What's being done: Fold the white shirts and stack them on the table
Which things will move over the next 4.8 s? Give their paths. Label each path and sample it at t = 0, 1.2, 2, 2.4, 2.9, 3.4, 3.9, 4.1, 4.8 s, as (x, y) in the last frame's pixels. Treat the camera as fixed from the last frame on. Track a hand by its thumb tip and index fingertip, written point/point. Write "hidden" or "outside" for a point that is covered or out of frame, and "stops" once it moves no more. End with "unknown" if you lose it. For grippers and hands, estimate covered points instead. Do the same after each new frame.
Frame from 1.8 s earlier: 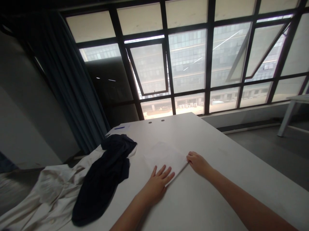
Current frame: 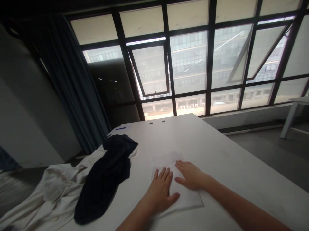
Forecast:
folded white shirt: (175, 180) (172, 186) (172, 187) (173, 189) (175, 190) (181, 184) (181, 179) (176, 176) (178, 169)
left hand: (178, 196)/(174, 173) (191, 207)/(192, 186) (194, 214)/(189, 179) (170, 180)/(165, 165) (170, 180)/(164, 165) (200, 221)/(192, 184) (171, 183)/(165, 165) (160, 170)/(156, 159) (181, 199)/(175, 171)
right hand: (176, 180)/(174, 166) (184, 161)/(187, 164) (178, 171)/(177, 161) (182, 167)/(183, 159) (174, 176)/(172, 165) (183, 164)/(182, 156) (196, 158)/(194, 150) (183, 173)/(177, 165) (196, 158)/(194, 151)

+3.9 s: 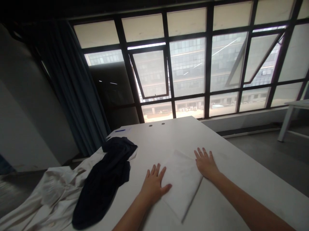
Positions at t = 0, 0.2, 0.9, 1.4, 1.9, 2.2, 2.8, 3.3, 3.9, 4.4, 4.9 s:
folded white shirt: (181, 182) (176, 178) (178, 171) (173, 162) (174, 170) (172, 168) (176, 166) (189, 152) (204, 140) (204, 138) (204, 136)
left hand: (171, 186)/(165, 168) (160, 172)/(156, 162) (181, 202)/(175, 173) (163, 177)/(166, 174) (172, 183)/(172, 181) (173, 200)/(170, 173) (167, 182)/(169, 170) (165, 180)/(164, 168) (165, 182)/(165, 172) unknown
right hand: (196, 160)/(193, 153) (183, 176)/(177, 168) (196, 160)/(194, 154) (183, 175)/(181, 164) (178, 182)/(178, 184) (182, 175)/(178, 167) (173, 193)/(169, 175) (185, 163)/(183, 155) (205, 148)/(203, 146) (197, 151)/(200, 144) (196, 146)/(201, 141)

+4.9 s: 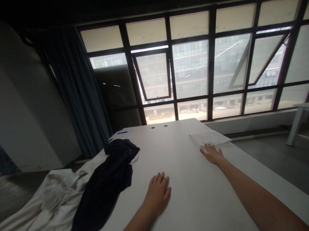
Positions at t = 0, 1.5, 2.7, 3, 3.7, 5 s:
dark navy garment: (107, 180) (110, 175) (161, 177) (167, 174) (172, 169) (176, 173)
left hand: (169, 189)/(169, 178) (112, 170)/(109, 169) (190, 221)/(199, 214) (178, 200)/(181, 181) (176, 197)/(180, 190) (175, 184)/(173, 190)
right hand: (201, 150)/(205, 144) (186, 174)/(187, 164) (183, 187)/(177, 179) (195, 162)/(193, 162) (184, 181)/(180, 180) (185, 177)/(185, 178)

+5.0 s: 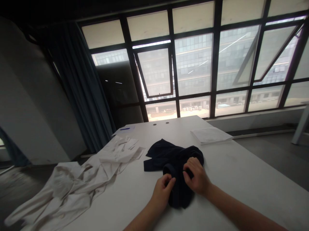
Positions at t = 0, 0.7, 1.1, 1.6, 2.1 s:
left hand: (175, 178)/(173, 184) (178, 186)/(175, 189) (171, 181)/(171, 173) (163, 174)/(165, 171) (169, 188)/(173, 174)
right hand: (185, 172)/(185, 173) (182, 172)/(187, 176) (181, 171)/(185, 177) (182, 177)/(187, 182) (181, 159)/(184, 166)

